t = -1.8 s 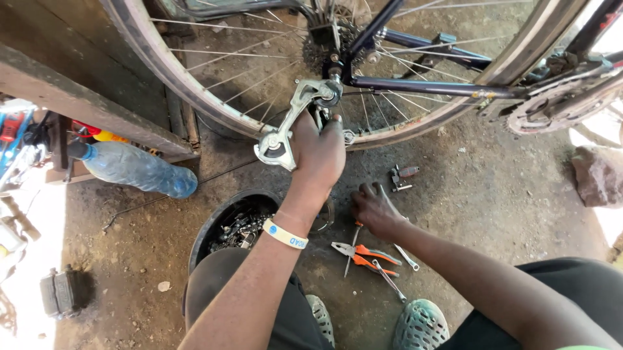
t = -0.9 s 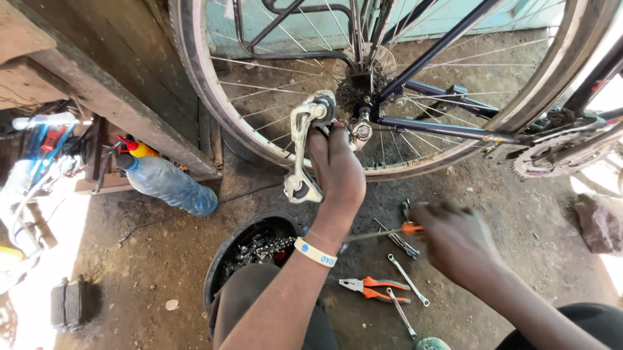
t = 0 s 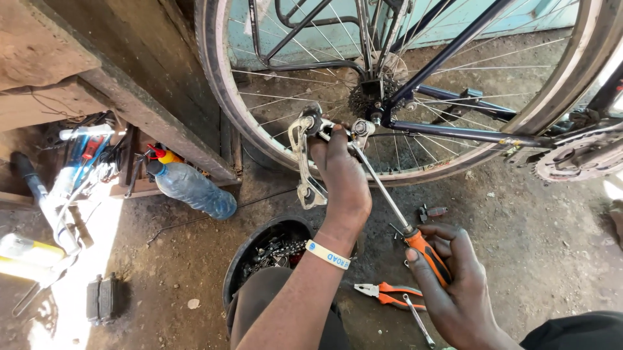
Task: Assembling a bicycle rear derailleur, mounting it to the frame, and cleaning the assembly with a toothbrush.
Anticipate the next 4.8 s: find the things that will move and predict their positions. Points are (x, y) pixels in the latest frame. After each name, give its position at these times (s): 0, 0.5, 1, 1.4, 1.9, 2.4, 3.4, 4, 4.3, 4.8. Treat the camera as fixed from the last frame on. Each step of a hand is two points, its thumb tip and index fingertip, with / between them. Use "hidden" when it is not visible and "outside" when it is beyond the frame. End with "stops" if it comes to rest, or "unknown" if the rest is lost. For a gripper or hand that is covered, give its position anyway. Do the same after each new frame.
silver rear derailleur: (313, 141) (357, 144) (396, 156) (440, 157) (421, 169) (349, 145) stops
orange-handled screwdriver: (406, 226) (446, 190) (473, 158) (490, 151) (517, 132) (457, 189) (453, 192) (440, 211) (432, 199) (435, 199)
left hand: (338, 133)/(337, 129) (381, 133)/(389, 120) (433, 153)/(428, 147) (460, 147)/(447, 108) (445, 151)/(432, 138) (369, 120)/(333, 104) (368, 127)/(343, 112) (370, 133)/(343, 122) (360, 129)/(342, 123) (361, 133)/(351, 126)
right hand: (411, 256)/(420, 232) (462, 226)/(448, 207) (465, 180)/(446, 173) (482, 173)/(462, 170) (505, 156)/(488, 149) (462, 220)/(477, 195) (458, 217)/(473, 197) (468, 246)/(443, 231) (450, 239)/(449, 215) (451, 235)/(457, 219)

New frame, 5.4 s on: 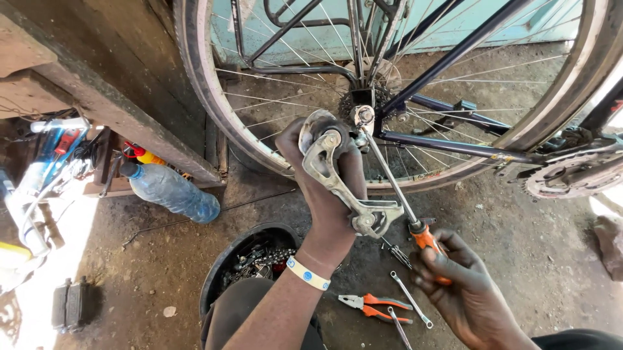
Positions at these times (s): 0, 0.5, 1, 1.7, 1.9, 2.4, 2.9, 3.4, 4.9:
silver rear derailleur: (333, 167) (348, 170) (338, 167) (333, 160) (333, 162) (332, 161) (331, 162) (332, 159) (328, 154)
left hand: (343, 145)/(338, 135) (356, 150)/(338, 136) (345, 153)/(345, 138) (340, 146)/(330, 134) (340, 150)/(336, 138) (341, 147)/(329, 137) (343, 147)/(333, 142) (348, 144)/(331, 137) (344, 138)/(324, 133)
right hand: (428, 258)/(431, 242) (437, 242)/(426, 241) (443, 228)/(424, 242) (441, 239)/(438, 244) (444, 231)/(438, 237) (449, 227)/(436, 234) (436, 236)/(415, 244) (441, 230)/(423, 246) (431, 243)/(433, 236)

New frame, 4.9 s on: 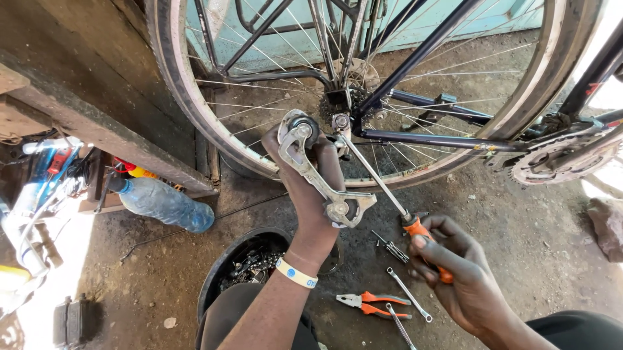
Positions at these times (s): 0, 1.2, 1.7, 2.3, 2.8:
silver rear derailleur: (308, 158) (309, 160) (296, 152) (276, 139) (274, 121)
orange-handled screwdriver: (400, 208) (401, 216) (393, 225) (391, 268) (385, 277)
left hand: (322, 142)/(303, 138) (331, 147)/(262, 122) (315, 136)/(284, 113) (316, 146)/(287, 136) (306, 141)/(285, 124)
right hand: (420, 240)/(422, 233) (423, 225)/(403, 242) (404, 230)/(394, 245) (400, 279)/(406, 271) (409, 273)/(413, 270)

